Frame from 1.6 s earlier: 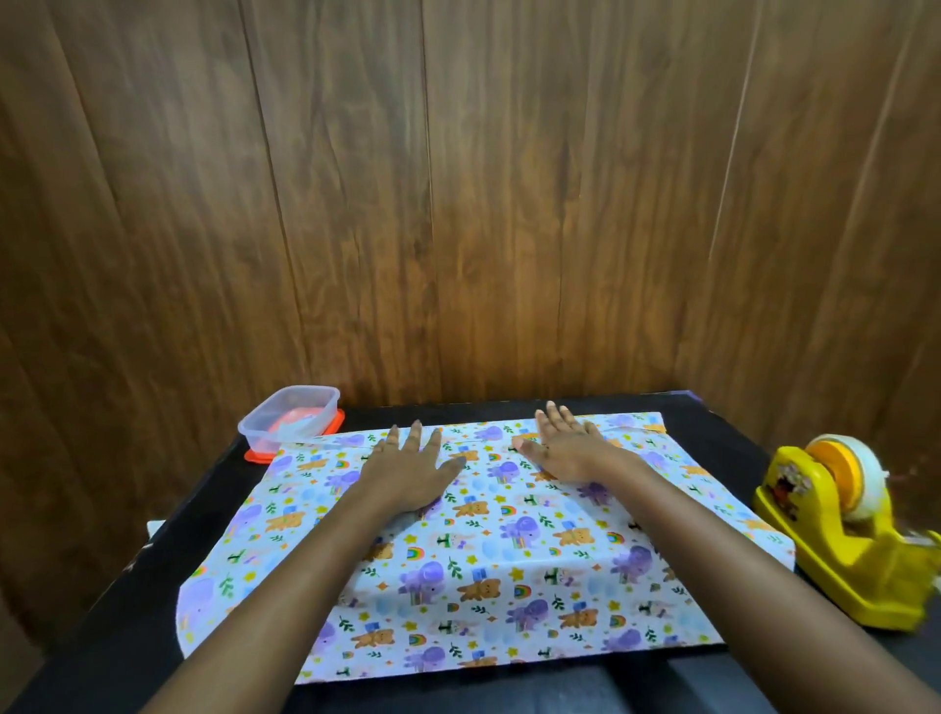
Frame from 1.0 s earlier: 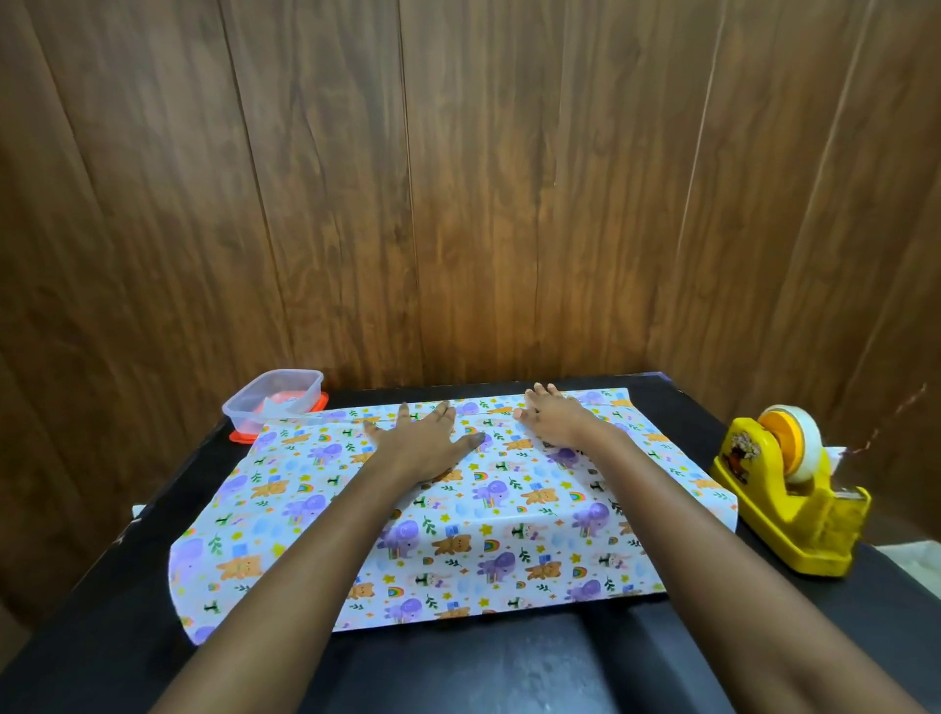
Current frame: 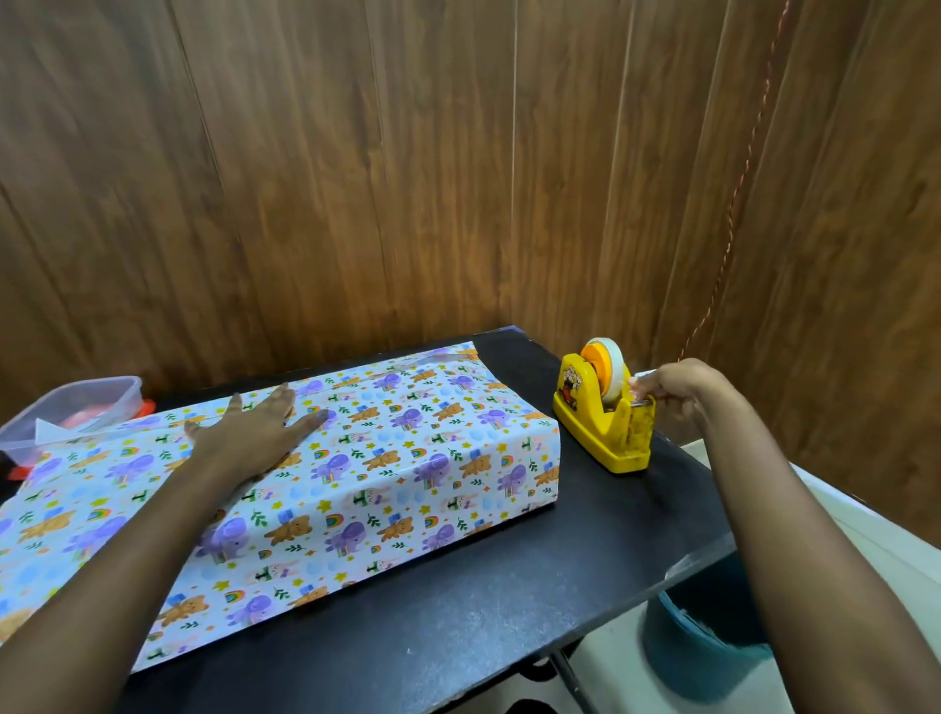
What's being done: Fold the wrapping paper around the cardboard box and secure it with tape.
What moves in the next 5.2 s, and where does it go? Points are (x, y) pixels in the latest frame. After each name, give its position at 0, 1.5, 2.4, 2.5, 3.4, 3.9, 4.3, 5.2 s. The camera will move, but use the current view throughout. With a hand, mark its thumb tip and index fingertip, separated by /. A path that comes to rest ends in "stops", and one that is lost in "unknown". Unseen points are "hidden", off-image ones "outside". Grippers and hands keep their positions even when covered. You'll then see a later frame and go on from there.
patterned wrapping paper: (301, 478) (296, 480) (296, 483) (301, 481) (312, 488) (315, 485) (312, 486) (278, 475)
clear tape strip: hidden (637, 410) (635, 445) (623, 417) (290, 402) (299, 402) (308, 401) hidden
left hand: (326, 412)/(290, 384) (325, 411)/(289, 381) (327, 412)/(288, 380) (331, 410)/(282, 377) (303, 427)/(261, 395) (299, 427)/(259, 396) (299, 426)/(275, 386) (420, 393)/(386, 368)
right hand: (629, 391)/(634, 398) (631, 408)/(626, 412) (629, 443)/(629, 441) (618, 417)/(618, 418) (292, 382)/(278, 394) (285, 406)/(305, 406) (299, 397)/(318, 406) (627, 376)/(649, 405)

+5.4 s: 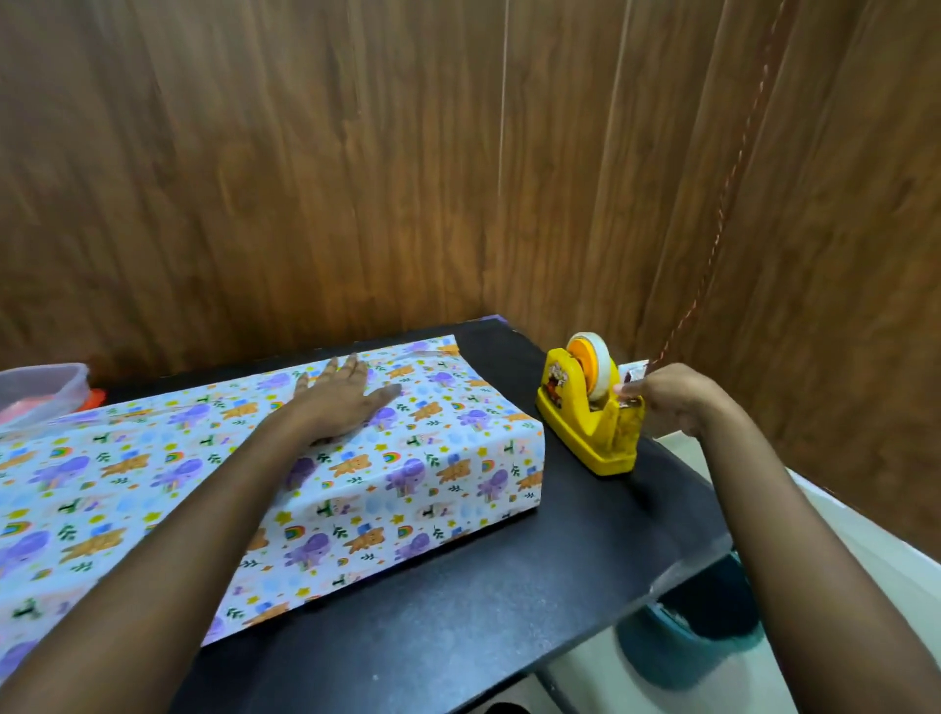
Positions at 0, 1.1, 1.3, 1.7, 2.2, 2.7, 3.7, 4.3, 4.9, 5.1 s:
patterned wrapping paper: (247, 474) (261, 465) (249, 467) (232, 499) (209, 501) (216, 510) (233, 486) (243, 479) stops
clear tape strip: hidden (632, 416) (641, 417) (397, 353) (372, 366) (374, 369) hidden hidden hidden hidden
right hand: (617, 395)/(623, 405) (625, 423)/(623, 431) (638, 415)/(634, 428) (398, 352)/(400, 362) (376, 356)/(372, 374) (383, 363)/(380, 377) (565, 357)/(589, 370) (640, 395)/(641, 399) (629, 411)/(624, 428) (628, 415)/(621, 426)

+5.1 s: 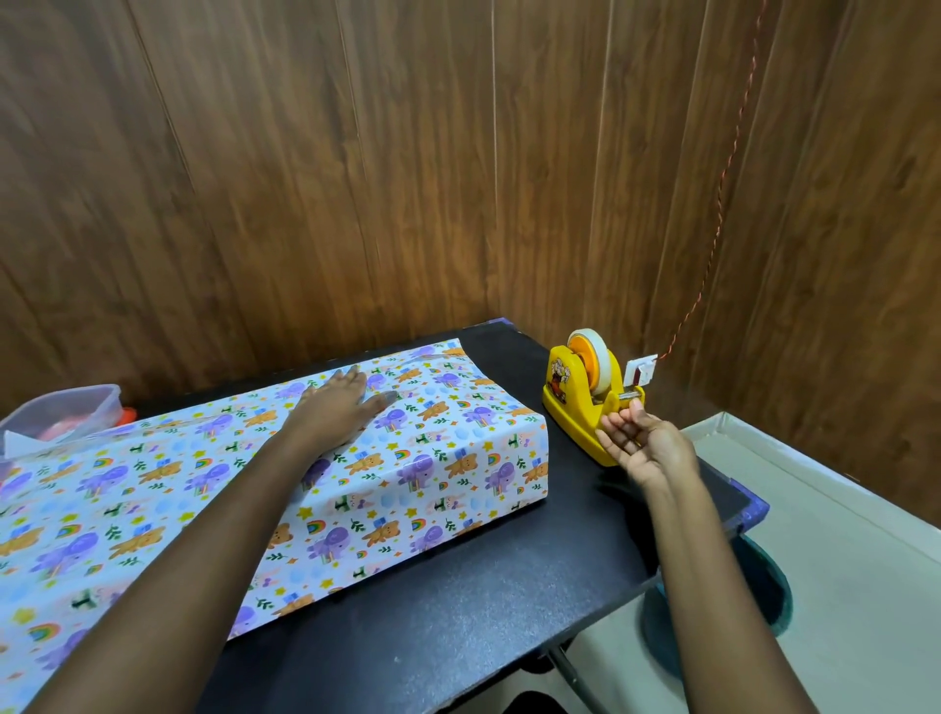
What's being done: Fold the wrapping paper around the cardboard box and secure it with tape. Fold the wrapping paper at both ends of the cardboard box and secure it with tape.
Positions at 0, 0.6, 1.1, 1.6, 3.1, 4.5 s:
patterned wrapping paper: (262, 483) (261, 477) (274, 484) (301, 497) (301, 492) (356, 450)
clear tape strip: (631, 400) (630, 398) (562, 377) (281, 407) (158, 435) hidden
left hand: (393, 396)/(362, 369) (391, 395)/(361, 369) (378, 398)/(344, 370) (198, 457)/(148, 423) (162, 470)/(112, 435) (231, 480)/(252, 468)
right hand: (626, 404)/(620, 415) (630, 395)/(618, 413) (573, 377)/(561, 381) (291, 407)/(271, 415) (163, 436)/(161, 437) (413, 320)/(384, 351)

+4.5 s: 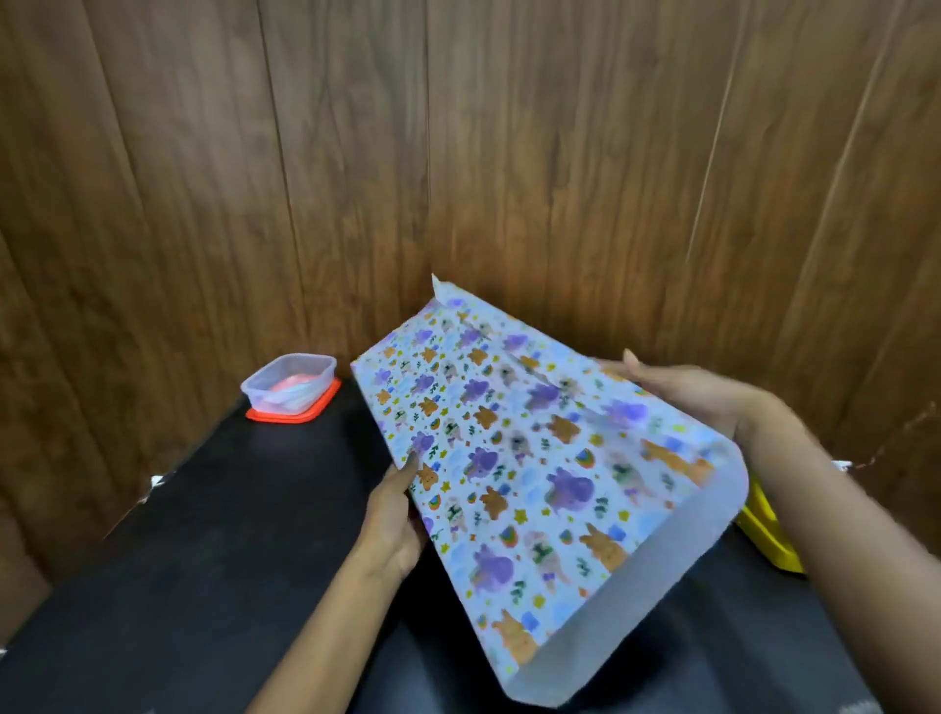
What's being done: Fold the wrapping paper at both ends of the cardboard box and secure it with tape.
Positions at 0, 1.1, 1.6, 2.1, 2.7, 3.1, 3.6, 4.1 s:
patterned wrapping paper: (529, 464) (502, 411) (501, 397) (494, 394) (488, 404) (491, 402) (487, 399) (498, 397)
left hand: (424, 457)/(438, 453) (494, 407)/(498, 365) (507, 481)/(461, 359) (423, 477)/(422, 399) (420, 474)/(426, 421) (418, 480)/(415, 413) (452, 487)/(471, 425) (489, 421)/(493, 354)
right hand: (613, 361)/(575, 383) (514, 416)/(490, 369) (506, 383)/(506, 409) (481, 401)/(490, 403) (479, 427)/(450, 366) (492, 413)/(466, 356) (493, 416)/(468, 362) (535, 439)/(507, 364)

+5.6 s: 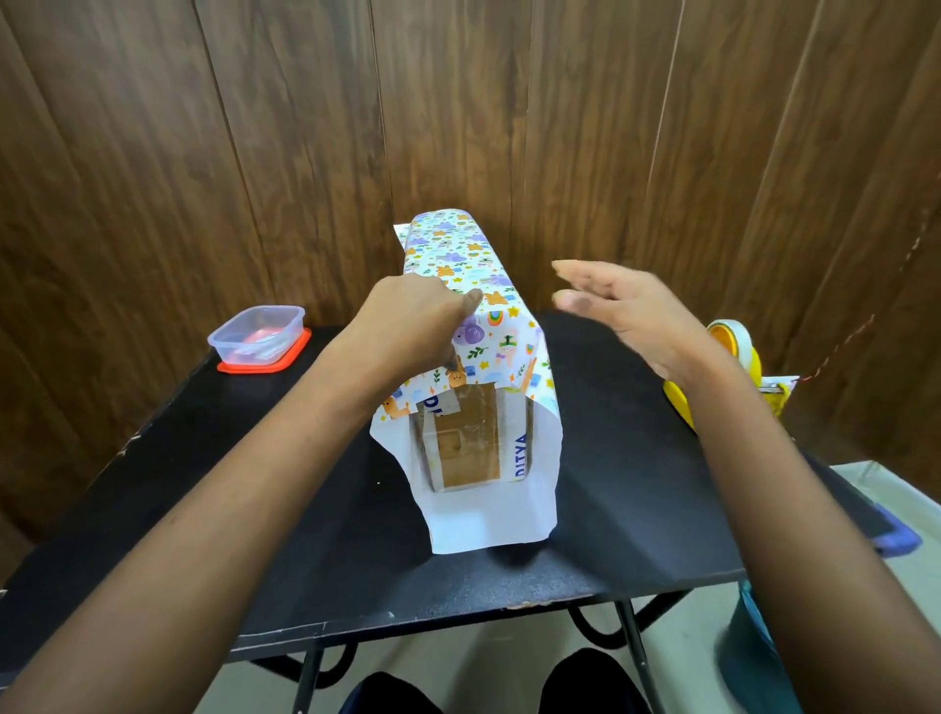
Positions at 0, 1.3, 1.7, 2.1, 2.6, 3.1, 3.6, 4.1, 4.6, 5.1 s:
patterned wrapping paper: (470, 317) (472, 316) (474, 319) (472, 316) (471, 318) (476, 313) (475, 312) (477, 314) (472, 314) (421, 328)
cardboard box: (473, 437) (477, 436) (480, 438) (477, 437) (478, 437) (451, 442) (441, 440) (457, 437) (466, 438) (453, 435)
clear tape strip: hidden (769, 390) (772, 396) (772, 395) (727, 395) (471, 385) (472, 380) (482, 396) hidden hidden
left hand: (463, 333)/(493, 259) (469, 347)/(498, 269) (469, 348)/(496, 271) (469, 346)/(496, 270) (464, 341)/(490, 267) (463, 338)/(489, 263) (462, 336)/(492, 264) (465, 339)/(494, 265) (466, 336)/(492, 262) (420, 341)/(413, 272)
right hand: (553, 301)/(548, 268) (766, 387)/(764, 409) (774, 391)/(757, 410) (772, 393)/(754, 407) (733, 388)/(717, 390) (473, 380)/(459, 404) (476, 369)/(460, 405) (481, 392)/(472, 439) (520, 378)/(506, 428) (529, 434)/(520, 458)

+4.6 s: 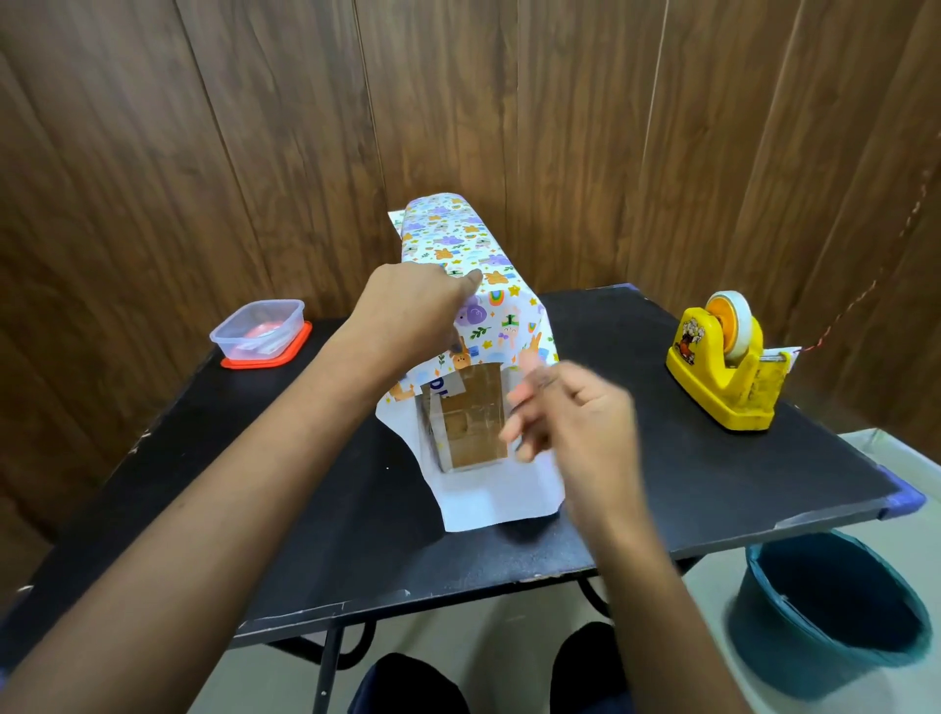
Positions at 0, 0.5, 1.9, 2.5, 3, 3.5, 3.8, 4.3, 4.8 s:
patterned wrapping paper: (470, 294) (420, 312) (457, 276) (463, 286) (463, 289) (463, 294) (466, 294) (473, 296) (466, 298)
cardboard box: (470, 418) (457, 417) (466, 374) (473, 389) (473, 389) (468, 393) (474, 394) stops
left hand: (466, 317)/(488, 241) (421, 324)/(409, 255) (374, 257)/(413, 255) (441, 319)/(455, 251) (437, 328)/(468, 227) (425, 321)/(491, 247) (434, 328)/(493, 247) (439, 328)/(486, 243) (433, 337)/(488, 250)
right hand: (522, 354)/(510, 404) (533, 412)/(525, 436) (452, 286)/(439, 277) (489, 320)/(440, 257) (504, 328)/(469, 240) (664, 289)/(679, 264) (745, 344)/(760, 356) (750, 333)/(773, 341) (767, 356)/(771, 377)

